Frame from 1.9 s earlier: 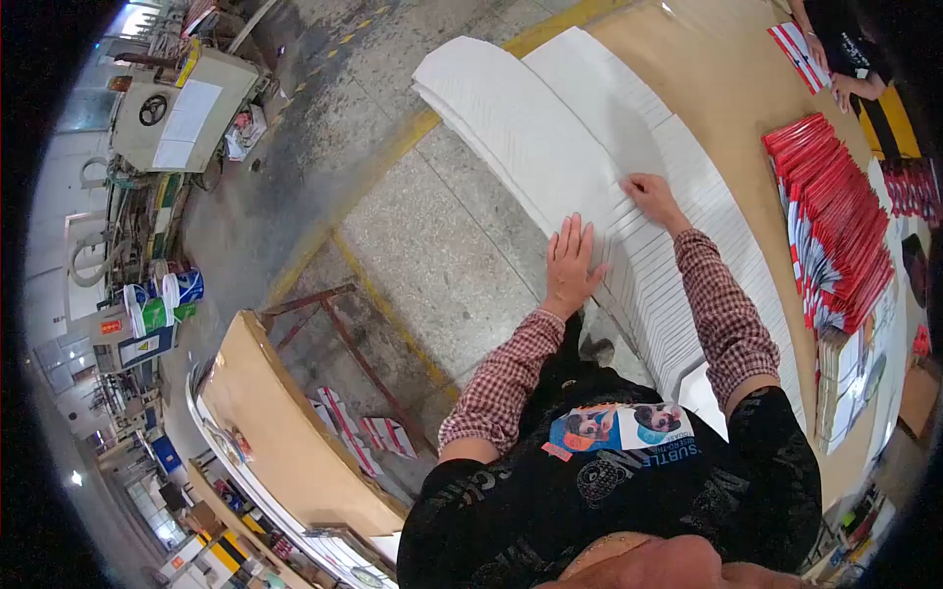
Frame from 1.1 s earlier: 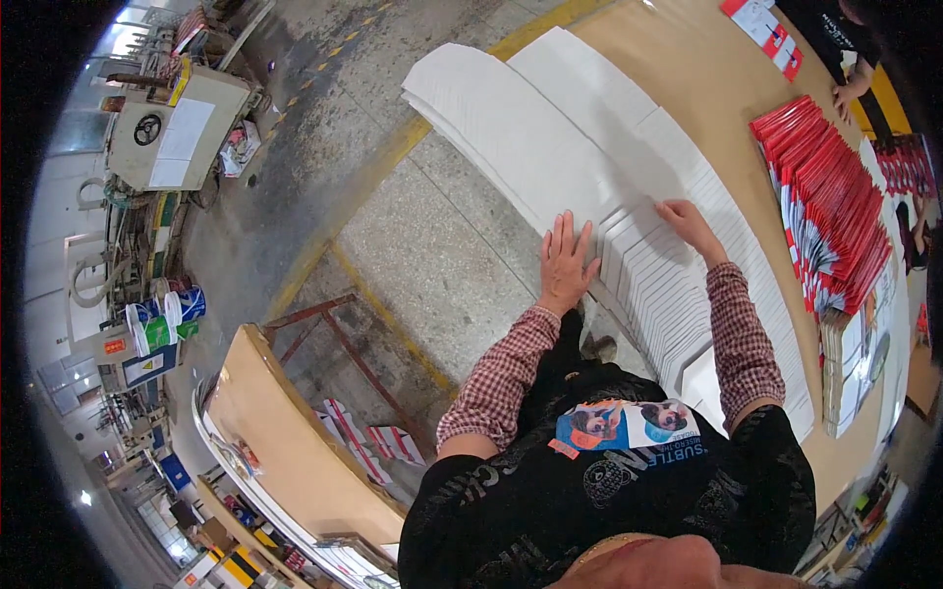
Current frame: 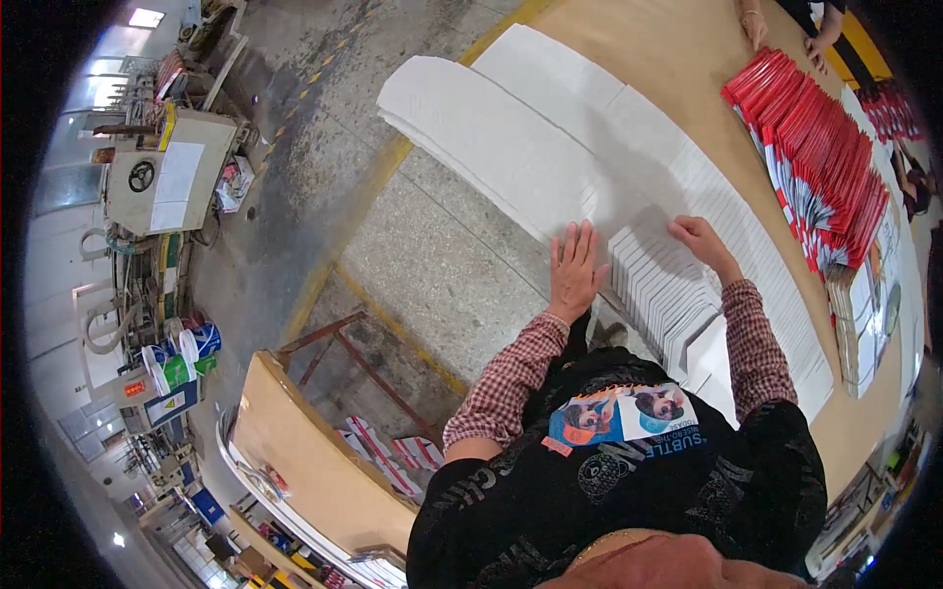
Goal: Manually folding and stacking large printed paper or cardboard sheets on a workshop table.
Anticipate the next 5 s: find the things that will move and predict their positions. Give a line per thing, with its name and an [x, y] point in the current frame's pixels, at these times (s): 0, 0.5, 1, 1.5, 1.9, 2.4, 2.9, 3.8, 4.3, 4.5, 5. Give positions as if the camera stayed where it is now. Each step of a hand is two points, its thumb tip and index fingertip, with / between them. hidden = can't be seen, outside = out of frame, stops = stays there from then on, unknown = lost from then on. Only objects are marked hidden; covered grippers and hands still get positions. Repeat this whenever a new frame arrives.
fanned stack of white cardboard sheets: [567, 191] [567, 192] [568, 191] [571, 199] [581, 205] [591, 222] stops
right hand: [668, 230]/[678, 236] [653, 213]/[661, 221] [647, 217]/[657, 224] [679, 253]/[686, 241] [678, 254]/[682, 243] [690, 303]/[692, 278] [655, 252]/[666, 244] [664, 247]/[674, 248] [672, 252]/[679, 248] [666, 254]/[675, 250] [668, 259]/[677, 256]

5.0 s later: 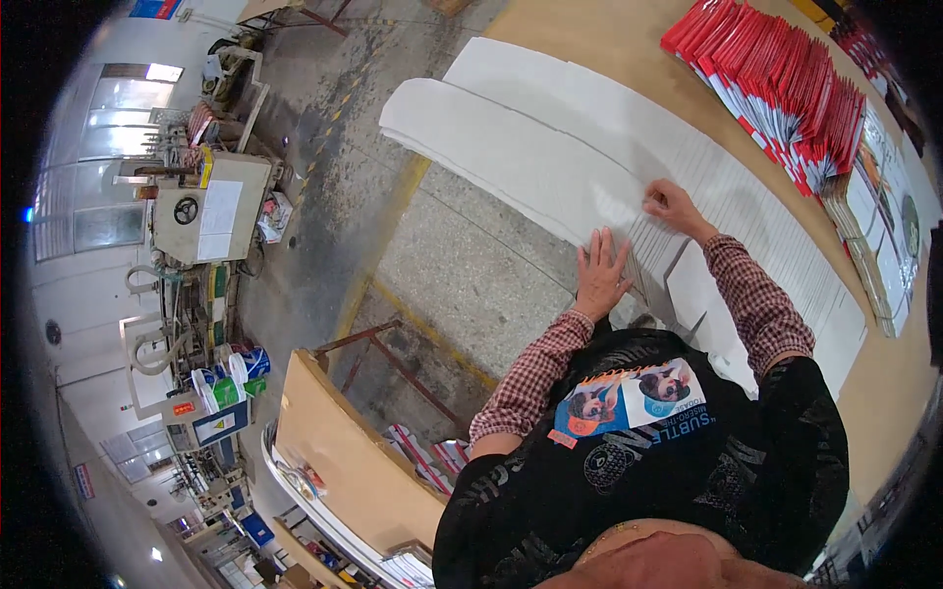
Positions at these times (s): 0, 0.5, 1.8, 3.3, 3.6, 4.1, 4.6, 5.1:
fanned stack of white cardboard sheets: [566, 186] [568, 184] [573, 191] [578, 194] stops
right hand: [647, 207]/[657, 204] [651, 216]/[666, 211] [672, 217]/[676, 209] [675, 225]/[685, 224] [679, 227]/[684, 220] [679, 228]/[688, 224] [689, 233]/[687, 229] [691, 238]/[691, 232]

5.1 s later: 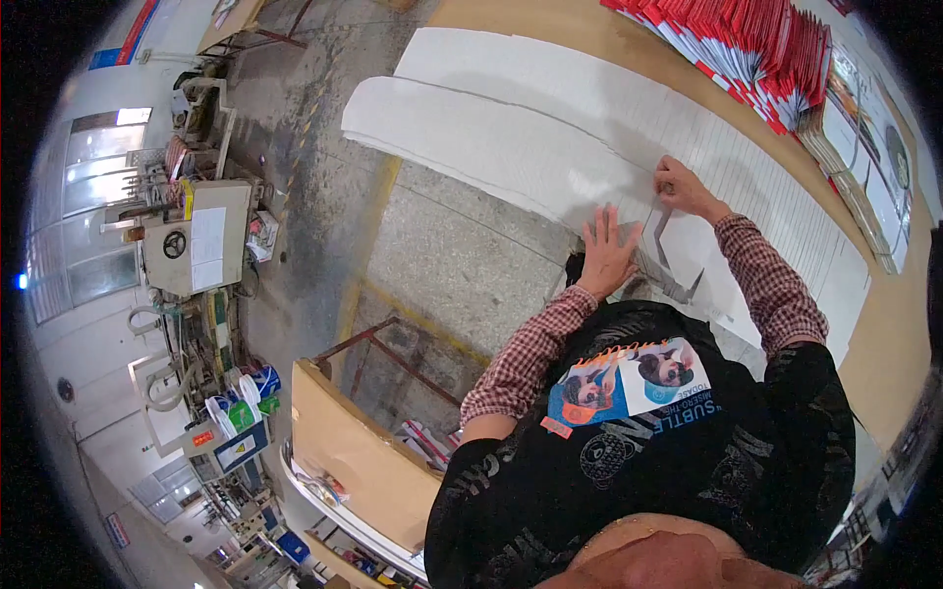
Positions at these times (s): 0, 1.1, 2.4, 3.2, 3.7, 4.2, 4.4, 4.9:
fanned stack of white cardboard sheets: [545, 171] [553, 169] [558, 171] [564, 196] [568, 202] [589, 212] stops
left hand: [636, 267]/[640, 223] [646, 272]/[645, 230] [656, 281]/[661, 240] [635, 282]/[659, 255] [636, 270]/[657, 255] [737, 240]/[759, 215] [775, 235]/[795, 208] [820, 222]/[818, 210]
right hand: [665, 194]/[663, 188] [684, 209]/[678, 199] [694, 209]/[702, 201] [680, 213]/[690, 208] [675, 269]/[691, 261] [716, 368]/[712, 364] [728, 378]/[720, 363] [774, 381]/[766, 359]

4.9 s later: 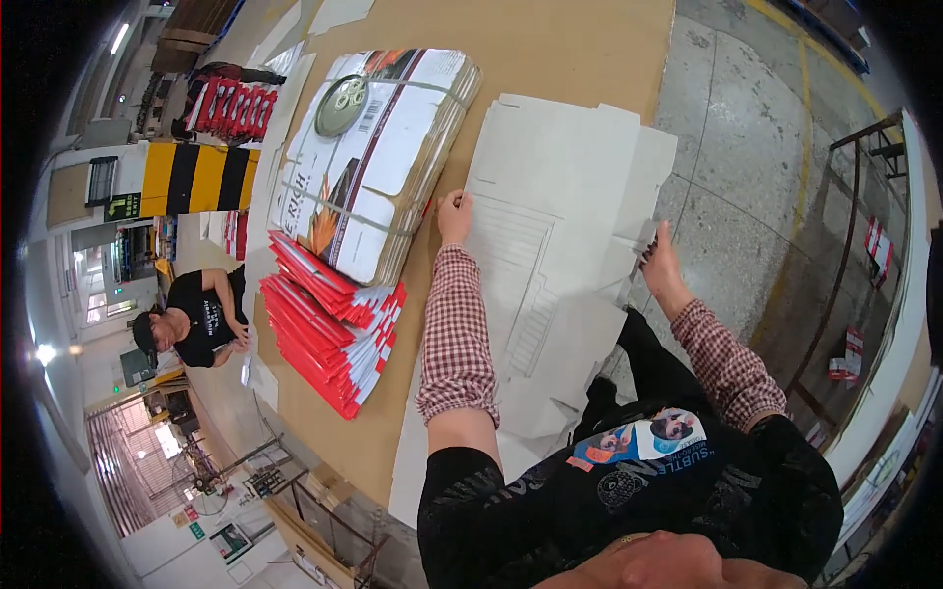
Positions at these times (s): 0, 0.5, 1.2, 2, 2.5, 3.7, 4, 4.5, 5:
fanned stack of white cardboard sheets: [530, 412] [530, 412] [530, 412] [530, 412] [530, 412] [551, 418] [554, 413] [553, 411] [540, 416]
left hand: [472, 193]/[463, 192] [478, 197]/[466, 193] [491, 198]/[473, 184] [491, 193]/[479, 176] [456, 236]/[444, 230] [505, 401]/[495, 388] [509, 399]/[494, 387] [506, 406]/[489, 392] [475, 449]/[468, 440]
right hand: [666, 221]/[647, 222] [671, 224]/[636, 224] [649, 218]/[646, 229] [653, 215]/[665, 227] [686, 243]/[670, 254] [620, 362]/[626, 355] [613, 368]/[622, 361] [633, 353]/[606, 352] [602, 389]/[570, 381]

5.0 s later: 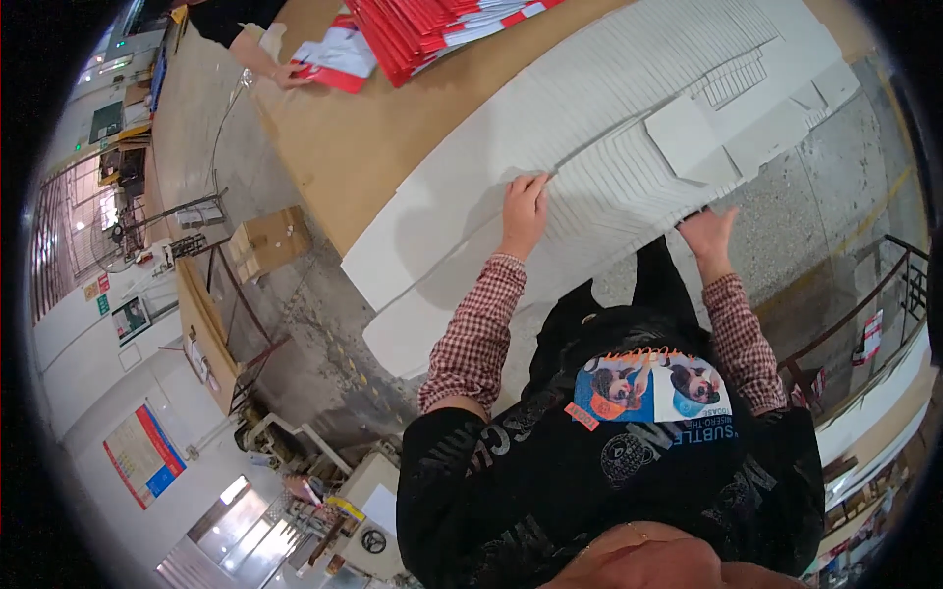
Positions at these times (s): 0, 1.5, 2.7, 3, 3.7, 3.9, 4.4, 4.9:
fanned stack of white cardboard sheets: [589, 224] [552, 240] [513, 272] [538, 250] [514, 267] [467, 293] [493, 288] [510, 289]
left hand: [547, 195]/[545, 177] [475, 242]/[474, 234] [475, 238]/[470, 224] [490, 236]/[489, 221] [424, 290]/[421, 279] [412, 287]/[414, 279] stops
right hand: [735, 198]/[689, 180] [667, 240]/[624, 223] [665, 287]/[643, 270] [650, 261]/[616, 236] [623, 282]/[605, 261] [613, 310]/[600, 289] [579, 328]/[573, 309] [551, 342]/[521, 333]

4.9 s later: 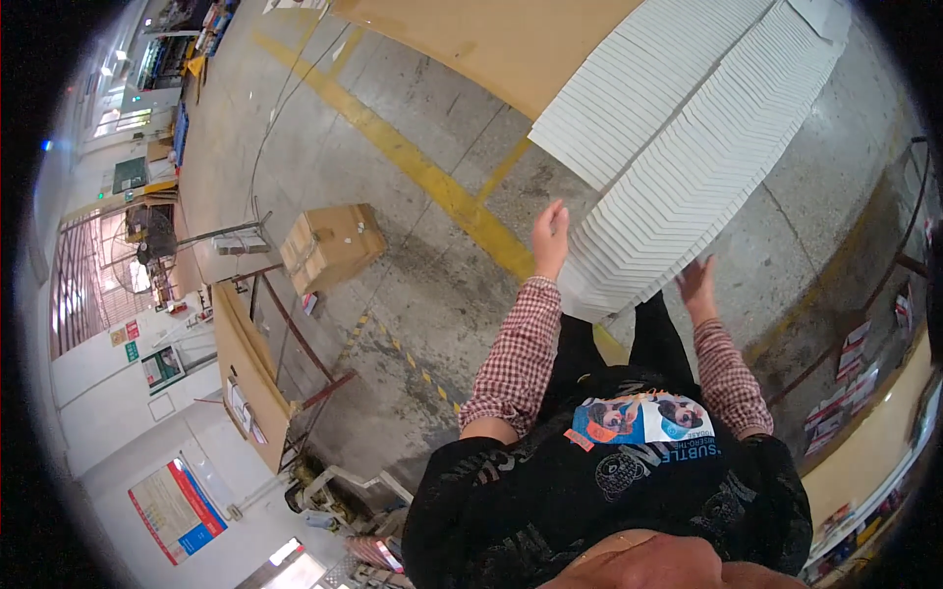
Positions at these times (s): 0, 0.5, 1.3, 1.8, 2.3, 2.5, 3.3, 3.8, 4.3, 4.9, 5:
fanned stack of white cardboard sheets: [693, 165] [636, 231] [618, 238] [626, 238] [665, 211] [671, 199] [677, 171] [676, 145] [696, 128] [750, 71] [754, 67]
left hand: [565, 211]/[561, 202] [536, 246]/[560, 270] [544, 247]/[572, 261] [523, 282]/[550, 300] [567, 230]/[595, 265] [579, 208]/[609, 239] [562, 222]/[589, 243] [542, 231]/[567, 250] [541, 237]/[532, 256] [645, 9]/[634, 8] [647, 7]/[636, 7]
right hand: [717, 257]/[691, 247] [651, 317]/[613, 303] [728, 259]/[722, 248] [664, 312]/[636, 298] [682, 313]/[644, 291] [715, 287]/[692, 269] [742, 234]/[720, 224] [743, 192]/[712, 182] [773, 163]/[745, 156] [805, 102]/[775, 100] [807, 101]/[776, 90]

